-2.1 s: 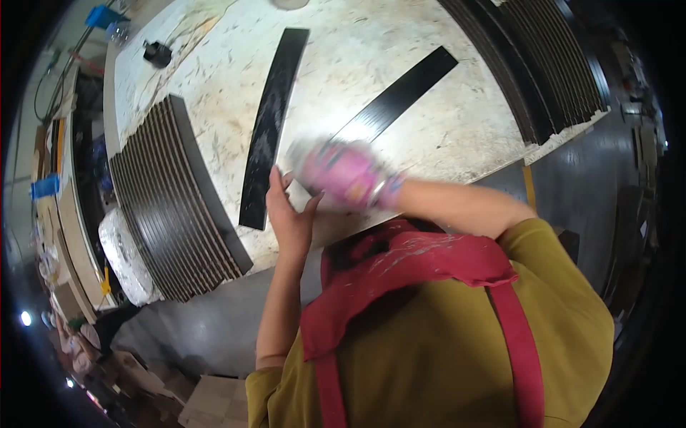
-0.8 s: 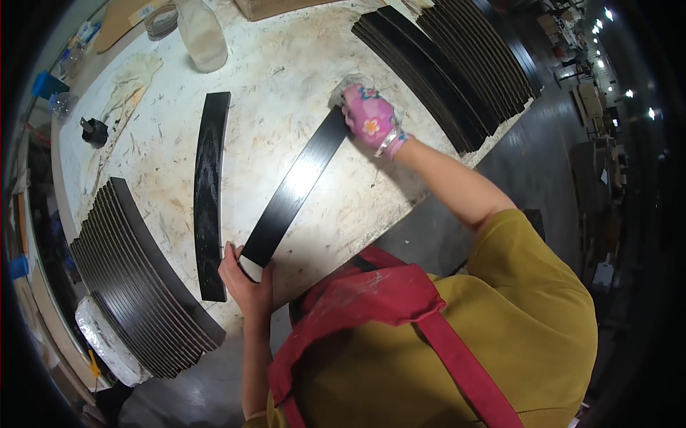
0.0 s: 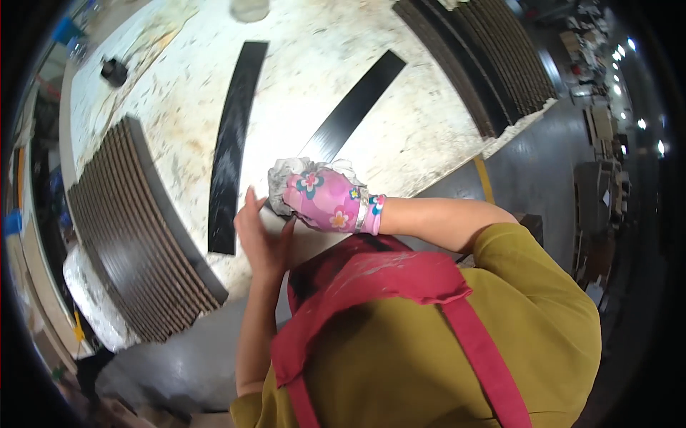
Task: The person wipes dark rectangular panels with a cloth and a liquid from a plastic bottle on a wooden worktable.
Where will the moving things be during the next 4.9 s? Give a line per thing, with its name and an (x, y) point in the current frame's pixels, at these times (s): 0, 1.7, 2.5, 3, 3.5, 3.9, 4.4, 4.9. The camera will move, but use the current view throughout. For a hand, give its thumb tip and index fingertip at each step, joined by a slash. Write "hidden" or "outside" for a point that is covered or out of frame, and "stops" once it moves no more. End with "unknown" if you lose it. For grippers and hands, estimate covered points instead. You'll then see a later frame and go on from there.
stained grey cloth: (289, 180) (290, 144) (327, 125) (306, 146) (385, 81) (376, 89) (377, 87) (375, 117)
clear plastic bottle with white cap: (250, 9) (250, 9) (250, 9) (250, 9) (250, 9) outside (298, 58) (308, 60)
left hand: (290, 222)/(249, 190) (275, 221)/(296, 210) (274, 212)/(295, 202) (270, 216)/(291, 208) (249, 180)/(236, 160) outside (275, 59)/(315, 27) (268, 49)/(315, 32)
right hand: (304, 204)/(295, 193) (314, 144)/(311, 135) (331, 173)/(320, 155) (322, 164)/(306, 145) (386, 53)/(370, 50) (395, 73)/(375, 62) (401, 64)/(376, 50) (389, 98)/(376, 88)

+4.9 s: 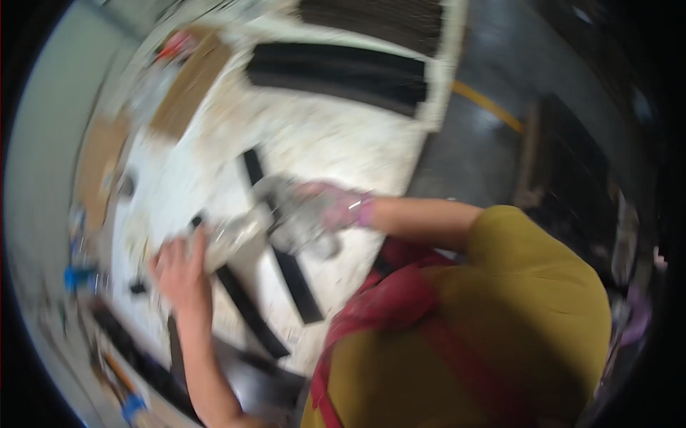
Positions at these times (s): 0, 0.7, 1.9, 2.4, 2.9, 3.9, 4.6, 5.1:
black curved wooden panel: (280, 244) (280, 244) (280, 256) (281, 257) (280, 255) (271, 231) (270, 240) (264, 230)
stained grey cloth: (296, 216) (298, 190) (289, 298) (292, 308) (253, 231) (279, 249) (270, 214) (230, 148)
clear plastic bottle with white cap: (214, 244) (147, 202) hidden hidden (141, 203) stops
left hand: (191, 263)/(197, 229) (159, 206)/(132, 210) (325, 311)/(281, 323) (325, 312)/(281, 324) (328, 317)/(285, 327) (301, 283)/(268, 267) (295, 265)/(270, 251) (295, 267)/(268, 252)
right hand: (291, 192)/(277, 194) (300, 180)/(284, 185) (298, 285)/(288, 291) (302, 296)/(291, 299) (271, 244)/(265, 244) (288, 245)/(277, 243) (271, 214)/(266, 208) (234, 164)/(231, 159)

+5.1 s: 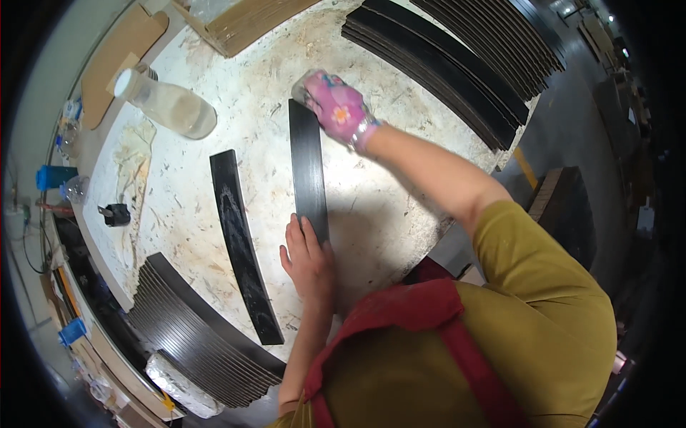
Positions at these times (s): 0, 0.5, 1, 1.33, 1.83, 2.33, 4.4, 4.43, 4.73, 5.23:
black curved wooden panel: (310, 195) (306, 196) (306, 196) (306, 196) (306, 196) (311, 199) (302, 210) stops
stained grey cloth: (308, 89) (275, 128) (285, 86) (292, 81) (280, 92) (304, 72) (359, 102) (362, 107) (366, 159) (356, 170)
clear plastic bottle with white cap: (169, 105) (169, 105) (169, 105) (169, 105) (169, 105) (169, 105) (169, 105) (169, 105) (166, 101) (268, 160)
left hand: (322, 245)/(301, 220) (322, 247)/(299, 222) (323, 246)/(298, 223) (324, 246)/(301, 222) (321, 246)/(299, 223) (323, 244)/(303, 221) (232, 218)/(187, 202) (209, 190)/(163, 181) (188, 94)/(152, 99) (242, 172)/(285, 127)
right hand: (305, 108)/(302, 102) (289, 133)/(291, 130) (289, 98)/(287, 93) (287, 88)/(285, 91) (281, 104)/(278, 105) (308, 83)/(307, 79) (364, 77)/(341, 82) (376, 84)/(348, 88) (379, 129)/(361, 123) (373, 137)/(351, 138)

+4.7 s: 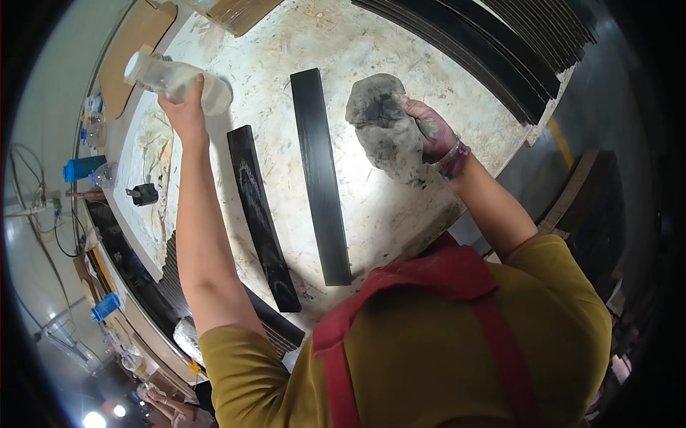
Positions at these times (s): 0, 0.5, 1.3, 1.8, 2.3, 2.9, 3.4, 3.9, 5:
black curved wooden panel: (320, 178) (320, 178) (320, 178) (320, 178) (323, 183) (321, 176) (319, 184) (324, 189) (323, 205)
stained grey cloth: (386, 128) (375, 140) (378, 155) (411, 98) (316, 158) (302, 87) (311, 56) (301, 162) (333, 91)
clear plastic bottle with white cap: (180, 83) (275, 132) (264, 143) (206, 46) (212, 80) stops
left hand: (202, 75)/(169, 83) (256, 146)/(293, 100) (247, 147)/(284, 112) (235, 62)/(201, 47) (330, 222)/(313, 195) (336, 229)/(323, 202) (329, 246)/(292, 233) (357, 271)/(315, 264) (335, 296)/(346, 275)
right hand: (400, 97)/(380, 92) (393, 106)/(369, 107) (390, 125)/(370, 119) (439, 76)/(410, 69) (348, 165)/(333, 150) (305, 96)/(304, 91) (302, 48)/(304, 35) (320, 170)/(312, 170) (314, 101)/(318, 89)

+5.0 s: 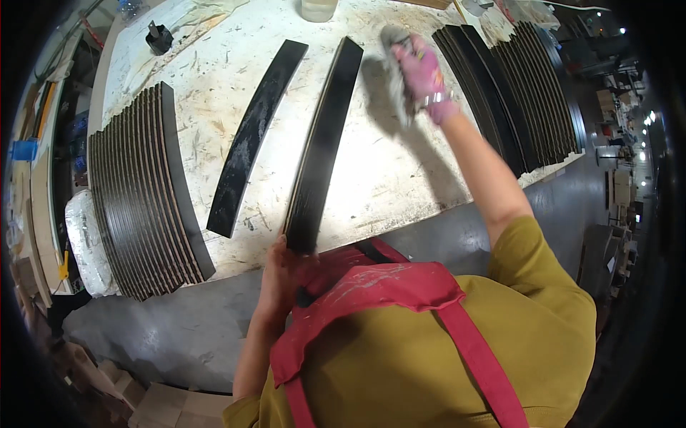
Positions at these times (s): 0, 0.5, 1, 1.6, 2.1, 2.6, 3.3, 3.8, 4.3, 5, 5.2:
black curved wooden panel: (323, 144) (334, 151) (344, 132) (346, 133) (337, 140) (339, 134) (337, 135) (335, 134) (440, 90) (500, 97) (500, 97)
stained grey cloth: (396, 68) (387, 56) (310, 205) (389, 61) (347, 56) (411, 112) (342, 39) (355, 46) (394, 198) (392, 198) (416, 175)
left hand: (283, 236)/(301, 223) (280, 239)/(320, 237) (327, 207)/(332, 192) (304, 191)/(344, 208) (303, 210)/(324, 213) (319, 204)/(335, 195) (316, 212)/(336, 216) (312, 217)/(329, 222) (426, 131)/(423, 130) (496, 130)/(483, 142) (333, 98)/(324, 87)
right hand: (380, 64)/(384, 61) (378, 39)/(383, 35) (337, 213)/(319, 195) (398, 35)/(394, 37) (347, 75)/(344, 69) (415, 82)/(411, 82) (344, 36)/(344, 34) (348, 35)/(347, 39) (396, 151)/(386, 143) (392, 162)/(383, 153) (425, 145)/(409, 147)

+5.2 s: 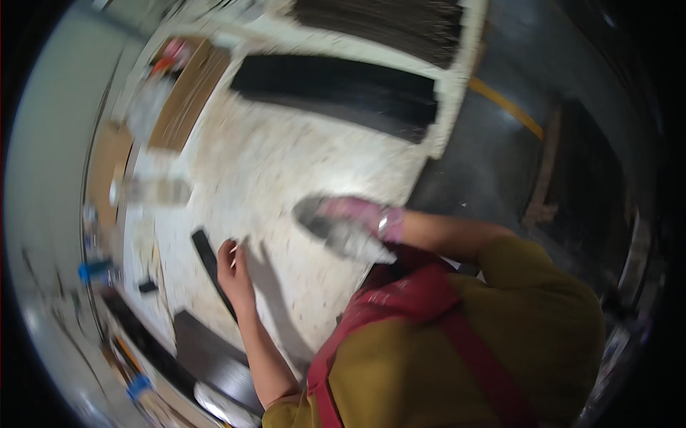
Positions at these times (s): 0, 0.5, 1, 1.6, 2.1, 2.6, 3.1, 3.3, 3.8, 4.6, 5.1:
black curved wooden panel: (212, 270) (240, 283) (257, 288) (258, 268) (251, 276) (251, 276) (251, 276) (251, 276) (251, 276) (251, 276) (264, 283)
stained grey cloth: (339, 232) (283, 225) (231, 275) (216, 242) (262, 162) (274, 186) (261, 228) (271, 227) (249, 228) (230, 219) (240, 304)
clear plastic bottle with white cap: (153, 193) (153, 193) (153, 193) (153, 193) (153, 193) (148, 185) (190, 262) (184, 267) (195, 234) (174, 234) (174, 234)
left hand: (240, 248)/(232, 240) (282, 325)/(258, 327) (300, 336)/(272, 340) (300, 333)/(272, 336) (265, 328)/(225, 330) (166, 178)/(143, 180) (198, 260)/(197, 233) (188, 263)/(195, 235) (202, 243)/(190, 217) (292, 340)/(255, 339) (299, 331)/(261, 345)
right hand: (321, 206)/(315, 217) (256, 205)/(252, 206) (239, 276)/(239, 275) (222, 243)/(219, 244) (247, 142)/(237, 153) (275, 153)/(257, 161) (257, 204)/(242, 195) (269, 202)/(255, 196) (243, 188)/(225, 199) (218, 211)/(213, 205) (264, 311)/(249, 309)

